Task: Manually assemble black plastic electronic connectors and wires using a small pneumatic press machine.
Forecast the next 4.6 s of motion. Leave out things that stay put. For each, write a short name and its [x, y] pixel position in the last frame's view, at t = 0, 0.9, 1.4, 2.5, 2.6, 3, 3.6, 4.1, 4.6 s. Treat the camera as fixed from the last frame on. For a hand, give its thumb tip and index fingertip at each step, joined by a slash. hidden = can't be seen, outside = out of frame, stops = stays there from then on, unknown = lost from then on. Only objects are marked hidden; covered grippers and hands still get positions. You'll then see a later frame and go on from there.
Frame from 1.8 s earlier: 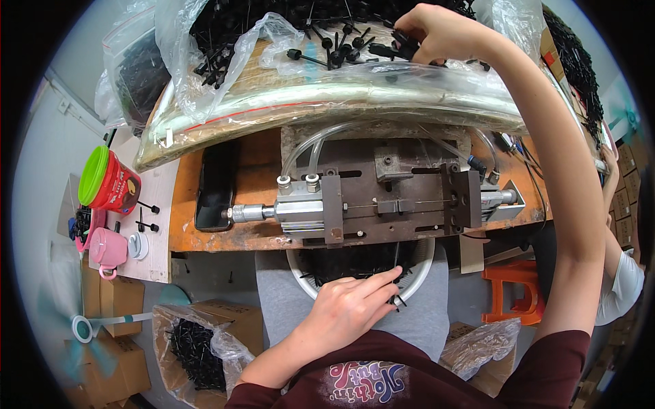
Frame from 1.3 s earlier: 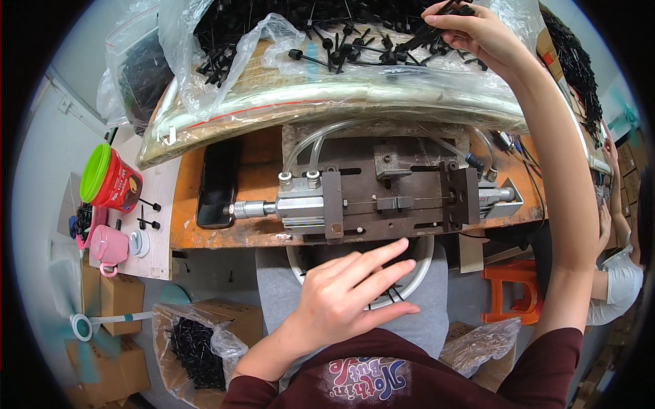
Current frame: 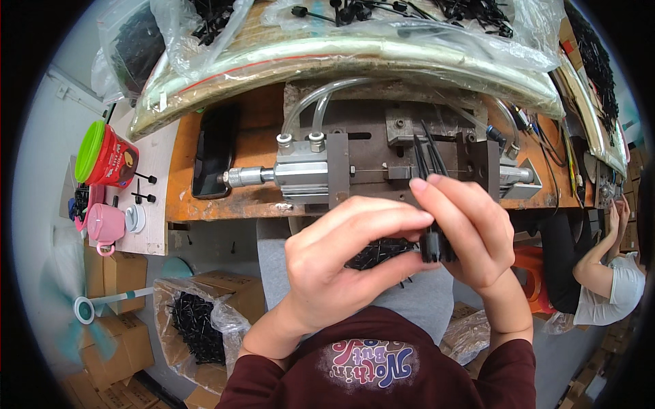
bunch of black plastic wands: [432, 204] [484, 235] [467, 221] [491, 196] [493, 198] [473, 221] [410, 183] [407, 166] hidden
black plastic wand: hidden [408, 161] [406, 192] hidden hidden hidden hidden hidden hidden
black plastic wand: hidden hidden [444, 215] [418, 190] [402, 176] [408, 160] hidden hidden hidden
left hand: [428, 272]/[418, 214] [411, 227]/[410, 207] [421, 263]/[431, 230] [409, 255]/[417, 226] [401, 244]/[408, 219] [407, 227]/[409, 207] [390, 300]/[393, 282] [384, 296]/[383, 281] [395, 314]/[406, 266]
right hand: [425, 222]/[425, 181] [462, 237]/[474, 222] [446, 238]/[448, 216] [447, 223]/[465, 201] [462, 223]/[478, 195] [446, 235]/[468, 213] [417, 236]/[418, 220] [417, 226]/[416, 206] [452, 27]/outside

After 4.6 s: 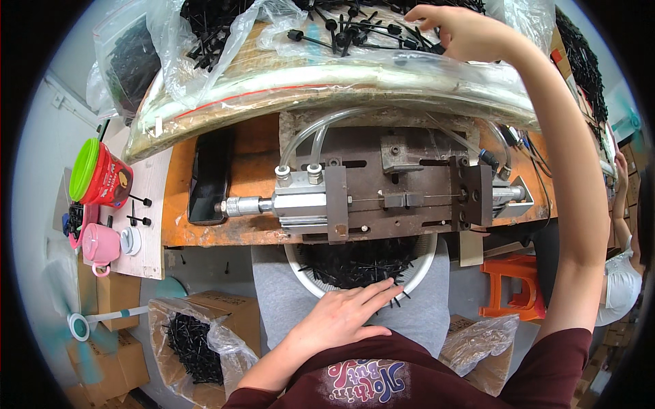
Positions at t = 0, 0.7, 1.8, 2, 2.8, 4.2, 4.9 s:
bunch of black plastic wands: [414, 39] [366, 39] outside [486, 97] [473, 236] [506, 243] [457, 241]
black plastic wand: hidden hidden hidden hidden hidden [398, 193] [400, 225]
left hand: [392, 334]/[400, 287] [375, 330]/[379, 298] [384, 328]/[386, 291] [389, 288]/[385, 256] [395, 259]/[399, 238] [398, 257]/[401, 236] [435, 315]/[435, 270]
right hand: [439, 48]/[413, 20] [394, 56]/[390, 43] outside [489, 86]/[462, 98] [475, 236]/[466, 239] [489, 244]/[493, 216] [436, 255]/[435, 232]

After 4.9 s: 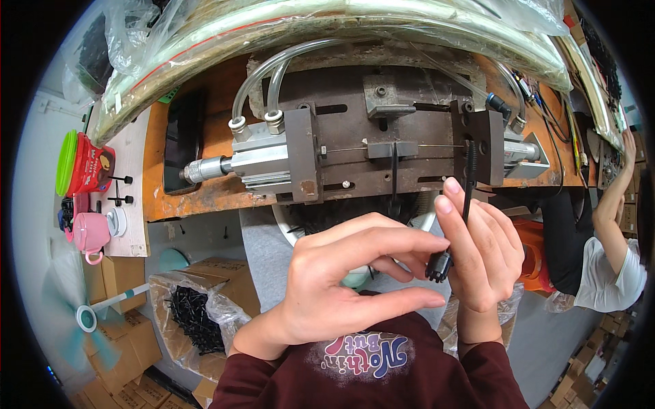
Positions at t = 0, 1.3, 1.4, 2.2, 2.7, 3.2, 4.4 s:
bunch of black plastic wands: [466, 204] [398, 168] [399, 165] [401, 178] hidden hidden hidden
black plastic wand: [441, 263] [386, 210] [388, 219] hidden hidden hidden hidden
bunch of black plastic wands: hidden hidden hidden outside outside outside [479, 68]
left hand: [434, 298]/[438, 243] [376, 269]/[379, 250] [373, 276]/[375, 259] [387, 300]/[395, 262] [379, 300]/[385, 271] [383, 297]/[387, 272] [362, 237]/[356, 190]
right hand: [440, 221]/[439, 193] [406, 228]/[409, 208] [404, 223]/[407, 205] outside outside outside [447, 62]/[417, 77]

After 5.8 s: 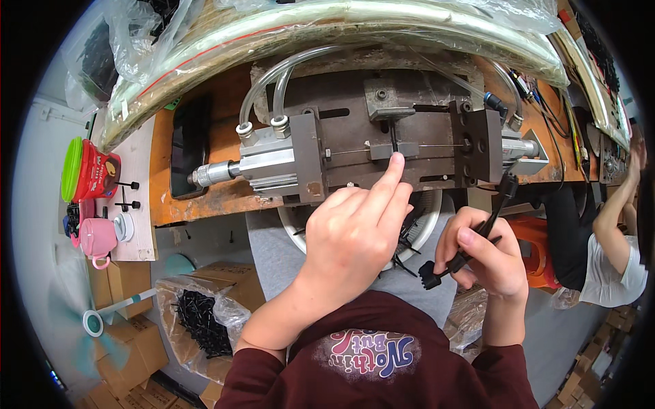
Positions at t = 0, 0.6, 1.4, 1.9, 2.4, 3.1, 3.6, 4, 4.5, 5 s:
bunch of black plastic wands: [479, 233] [483, 225] [517, 210] [527, 190] [502, 221] [443, 177] [449, 179] [455, 180] [523, 230] [466, 173]
black plastic wand: [394, 139] [396, 201] hidden hidden hidden hidden hidden hidden hidden hidden
black plastic wand: hidden [429, 269] [393, 135] hidden hidden hidden hidden hidden hidden hidden
black plastic wand: hidden hidden [476, 234] [443, 257] [393, 138] hidden hidden hidden hidden hidden
black plastic wand: hidden hidden hidden hidden hidden hidden hidden [377, 158] [389, 134] [392, 131]
left hand: [401, 212]/[401, 188] [425, 304]/[432, 264] [403, 209]/[400, 186] [417, 301]/[428, 278] [400, 207]/[397, 187] [400, 268]/[423, 255] [355, 227]/[370, 209] [375, 223]/[379, 203] [397, 204]/[396, 183] [401, 208]/[400, 186]
right hand: [459, 227]/[448, 252] [488, 190]/[474, 224] [515, 187]/[495, 205] [514, 170]/[493, 191] [509, 195]/[461, 229] [456, 196]/[408, 215] [501, 206]/[465, 229] [471, 223]/[455, 205] [548, 252]/[507, 187] [454, 224]/[470, 194]

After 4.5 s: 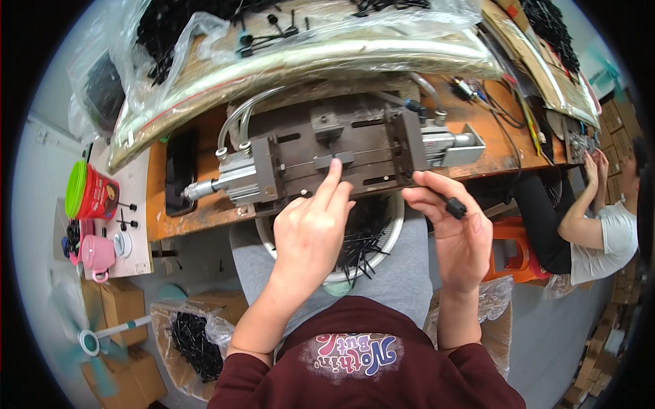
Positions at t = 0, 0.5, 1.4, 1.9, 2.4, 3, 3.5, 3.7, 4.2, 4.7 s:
bunch of black plastic wands: [453, 207] [394, 170] [337, 150] [339, 169] hidden hidden hidden hidden hidden hidden
bunch of black plastic wands: [268, 36] [268, 36] [303, 33] [288, 11] [294, 7] [303, 111] [244, 177] [248, 188] [320, 220] [261, 200]
black plastic wand: hidden hidden hidden hidden hidden [334, 172] [339, 156] [339, 155] hidden hidden
black plastic wand: hidden hidden hidden hidden hidden hidden [305, 149] [307, 148] [362, 163] [338, 153]
left hand: [348, 207]/[343, 189] [350, 210]/[346, 191] [278, 44]/[297, 31] [266, 27]/[275, 7] [272, 21]/[276, 5] [323, 117]/[333, 96] [263, 167]/[269, 133] [270, 175]/[272, 142] [328, 212]/[333, 180] [272, 188]/[299, 188]
right hand: [474, 216]/[429, 173] [389, 213]/[395, 184] [363, 208]/[348, 191] [346, 205]/[346, 186] [343, 135]/[345, 103] [344, 221]/[336, 200] [360, 211]/[350, 194] [357, 210]/[348, 192] [357, 213]/[355, 188] [362, 209]/[351, 191]

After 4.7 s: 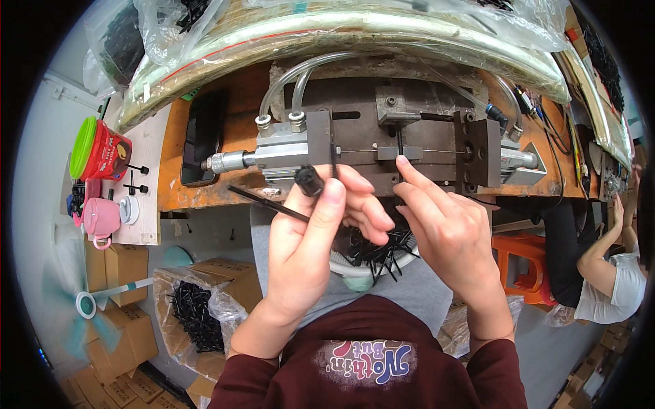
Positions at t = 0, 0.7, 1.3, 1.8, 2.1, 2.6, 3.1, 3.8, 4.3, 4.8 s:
bunch of black plastic wands: [307, 189] [321, 202] [353, 288] [322, 237] [360, 187] [374, 182] [397, 142] [405, 140] hidden hidden
black plastic wand: [333, 153] [419, 172] [390, 155] hidden hidden hidden hidden hidden hidden hidden
black plastic wand: hidden [326, 188] [388, 223] [409, 180] [401, 152] [401, 176] hidden hidden hidden hidden
left hand: [330, 181]/[363, 185] [349, 192]/[368, 174] [388, 236]/[382, 172] [370, 232]/[366, 169] [364, 243]/[355, 158] [378, 238]/[380, 204] [398, 213]/[399, 191] [402, 213]/[404, 193] [399, 291]/[408, 252] [385, 294]/[392, 258]
right hand: [415, 214]/[409, 192] [410, 224]/[419, 203] [396, 228]/[403, 195] [412, 222]/[415, 202] [408, 209]/[406, 192] outside outside [527, 382]/[479, 385] [577, 91]/[543, 67] [430, 0]/outside

